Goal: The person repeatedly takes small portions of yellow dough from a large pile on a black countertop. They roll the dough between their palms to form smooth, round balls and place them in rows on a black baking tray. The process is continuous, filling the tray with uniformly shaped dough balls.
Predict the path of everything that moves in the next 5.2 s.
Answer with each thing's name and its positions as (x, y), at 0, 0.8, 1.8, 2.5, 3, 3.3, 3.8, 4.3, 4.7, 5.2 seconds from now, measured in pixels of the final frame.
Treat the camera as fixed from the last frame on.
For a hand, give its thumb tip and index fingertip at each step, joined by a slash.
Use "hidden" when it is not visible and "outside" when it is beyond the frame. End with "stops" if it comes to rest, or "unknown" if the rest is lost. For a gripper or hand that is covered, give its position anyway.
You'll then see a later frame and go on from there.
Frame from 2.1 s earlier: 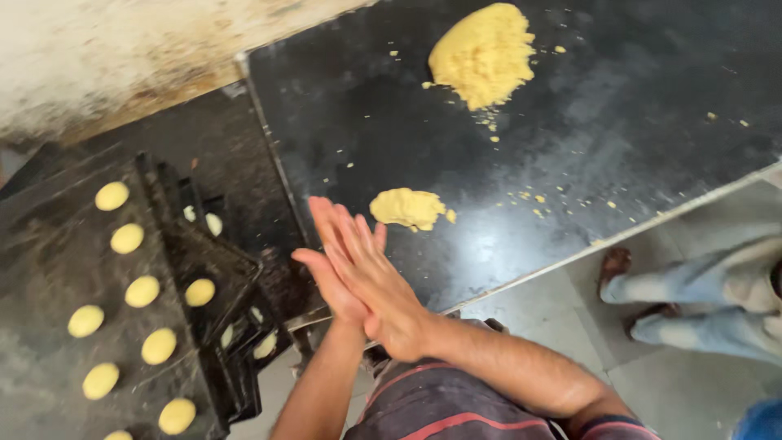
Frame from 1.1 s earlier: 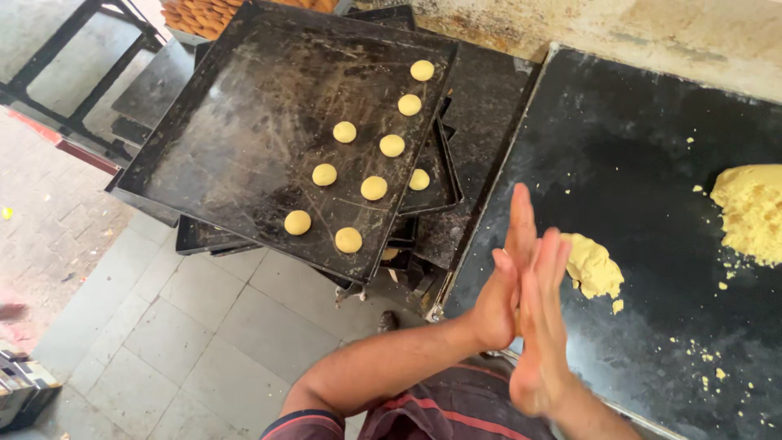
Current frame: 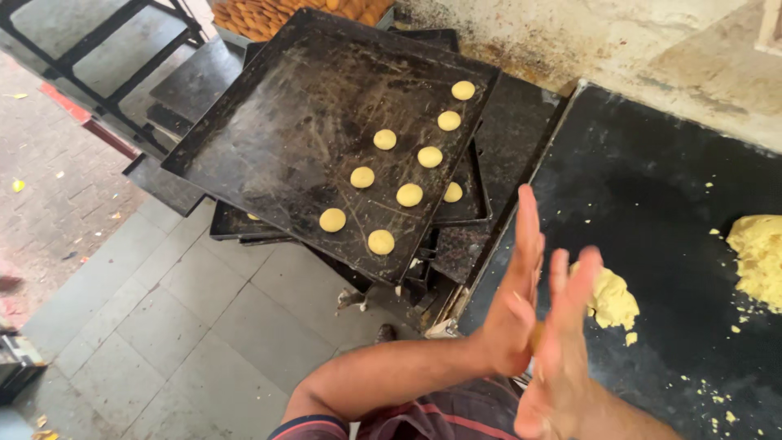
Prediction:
yellow dough ball: (536, 337) (489, 297) (418, 99) stops
yellow dough ball: hidden hidden hidden hidden (635, 291) (610, 285) (559, 272) hidden hidden hidden
left hand: (576, 322)/(534, 217) (405, 239)/(466, 178) (316, 254)/(374, 242) (494, 307)/(509, 306) (534, 291)/(543, 294) (546, 285)/(554, 289) (559, 241)/(578, 254) (564, 247)/(584, 228) (586, 257)/(605, 221) (594, 269)/(608, 270)
right hand: (523, 337)/(606, 235) (543, 311)/(521, 219) (444, 116)/(443, 79) (594, 304)/(624, 289) (635, 286)/(638, 279) (618, 331)/(611, 316) (595, 310)/(595, 278) (617, 287)/(606, 209) (647, 286)/(643, 210) (669, 283)/(673, 210)

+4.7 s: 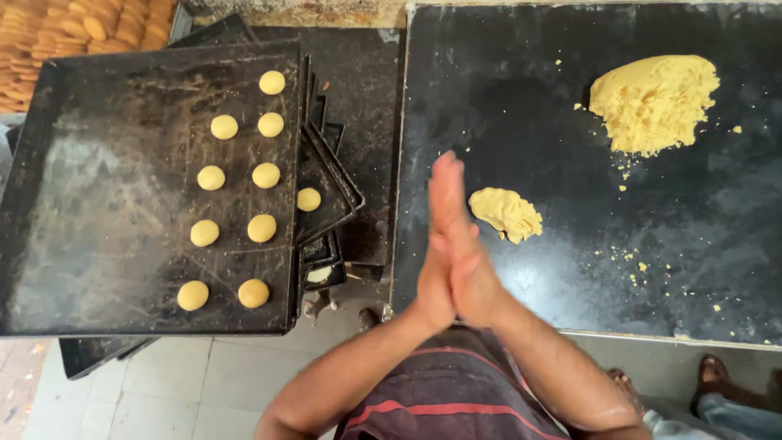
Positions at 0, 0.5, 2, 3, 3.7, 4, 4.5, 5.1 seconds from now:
yellow dough ball: hidden hidden (435, 294) hidden (422, 342) (419, 350) (413, 366) (366, 332)
left hand: (426, 243)/(441, 187) (459, 232)/(475, 222) (401, 246)/(416, 188) (388, 366)/(375, 233) (435, 382)/(394, 267) (364, 338)/(353, 240) (378, 400)/(363, 258) (271, 317)/(322, 222)
right hand: (471, 263)/(453, 173) (490, 249)/(480, 159) (438, 302)/(421, 215) outside/(401, 279) (383, 349)/(409, 218) (377, 432)/(407, 249) (381, 394)/(421, 224) (386, 365)/(372, 289)

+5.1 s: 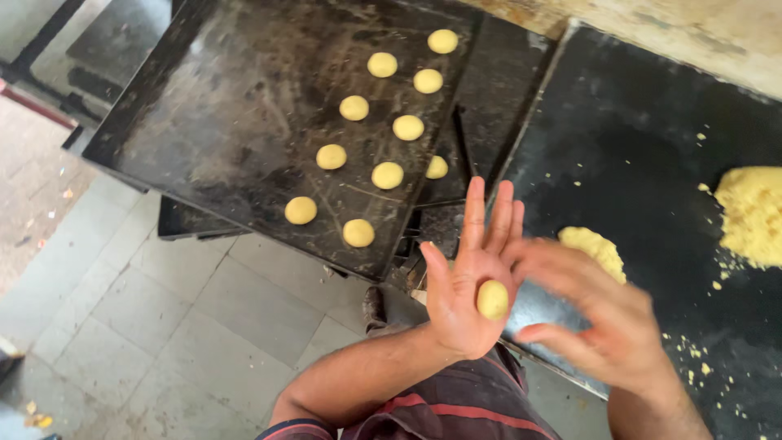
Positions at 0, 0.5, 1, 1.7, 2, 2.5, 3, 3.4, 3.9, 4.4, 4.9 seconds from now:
yellow dough ball: (492, 299) (395, 76) (399, 23) stops
yellow dough ball: hidden hidden hidden hidden (602, 275) (598, 272) (593, 269) (587, 265) (576, 270) (584, 314) hidden
left hand: (418, 246)/(480, 181) (313, 240)/(368, 190) (367, 251)/(398, 239) (530, 285)/(545, 288) (565, 280)/(578, 288) (572, 238)/(585, 245) (591, 234)/(606, 200) (573, 247)/(571, 258) (569, 242)/(570, 259) (598, 270)/(603, 242) (663, 328)/(682, 237)
right hand: (511, 337)/(525, 262) (400, 94)/(397, 64) (462, 36)/outside (583, 281)/(608, 269) (614, 276)/(607, 267) (595, 300)/(600, 269) (671, 326)/(629, 224) (594, 281)/(602, 265) (583, 271)/(580, 264) (639, 276)/(618, 235) (660, 352)/(710, 258)

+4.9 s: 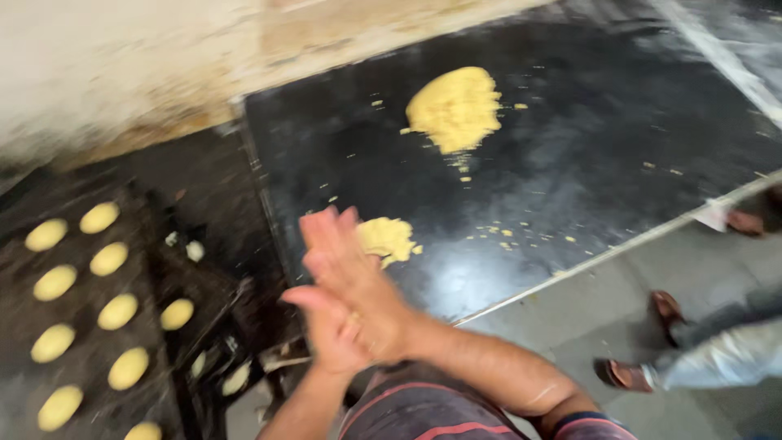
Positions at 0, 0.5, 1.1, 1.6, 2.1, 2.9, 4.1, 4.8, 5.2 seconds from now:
yellow dough ball: hidden hidden (345, 313) hidden hidden (346, 381) hidden outside outside
left hand: (333, 311)/(321, 233) (318, 275)/(337, 270) (336, 281)/(332, 265) (338, 299)/(329, 238) (322, 273)/(309, 252) (295, 291)/(285, 275) outside/(200, 373) outside outside
right hand: (335, 333)/(308, 249) (338, 308)/(337, 281) (365, 283)/(354, 258) (351, 320)/(343, 231) (301, 351)/(302, 263) (335, 378)/(318, 262) outside/(213, 326) outside outside

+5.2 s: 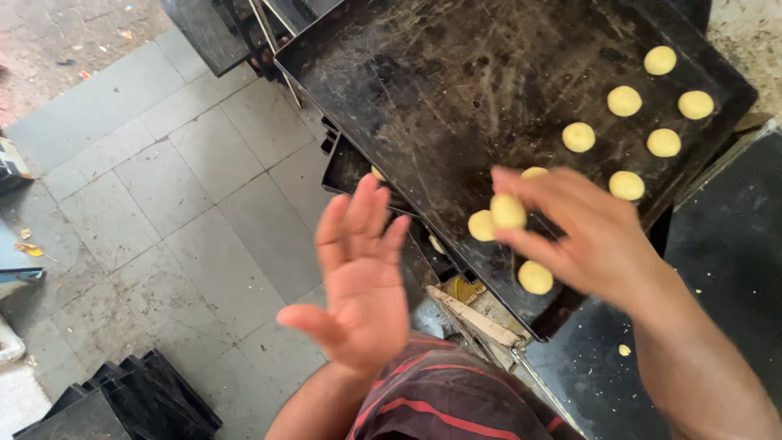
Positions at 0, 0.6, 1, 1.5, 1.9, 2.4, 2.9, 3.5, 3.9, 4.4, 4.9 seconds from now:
yellow dough ball: (508, 211) (454, 167) stops
yellow dough ball: hidden hidden hidden (667, 358) (690, 386) (646, 345) (641, 348) (634, 350) (609, 345) (651, 357) outside
left hand: (284, 319)/(342, 199) (435, 356)/(493, 314) (644, 423)/(655, 394) (645, 394)/(655, 388) (626, 354)/(627, 358) (686, 319)/(684, 323) (739, 362)/(733, 337) (660, 330)/(657, 343) (633, 312)/(641, 322) (654, 318)/(663, 338) outside
right hand: (498, 237)/(502, 177) (652, 254)/(690, 219) (699, 374)/(725, 371) (684, 359)/(693, 350) (707, 398)/(702, 386) (759, 413)/(734, 368) outside (762, 376)/(765, 363) (653, 352)/(654, 346) (679, 380)/(697, 376) outside

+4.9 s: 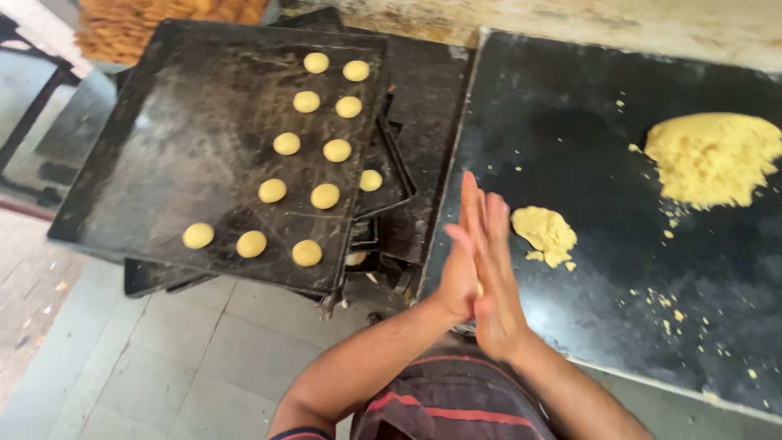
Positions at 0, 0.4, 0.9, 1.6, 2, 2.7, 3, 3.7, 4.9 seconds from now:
yellow dough ball: (479, 290) hidden hidden (499, 277) (511, 286) hidden hidden (351, 309) (155, 232)
left hand: (477, 241)/(475, 182) (490, 269)/(490, 192) (467, 230)/(476, 233) (500, 244)/(501, 215) (479, 301)/(497, 189) (433, 283)/(424, 185) (435, 310)/(393, 205) (284, 317)/(300, 220) (122, 388)/(166, 322)
right hand: (488, 302)/(466, 220) (518, 348)/(505, 225) (478, 271)/(473, 261) (506, 239)/(515, 204) (542, 290)/(521, 184) (469, 335)/(489, 212) (437, 381)/(447, 243) (320, 321)/(297, 212) (176, 237)/(133, 207)

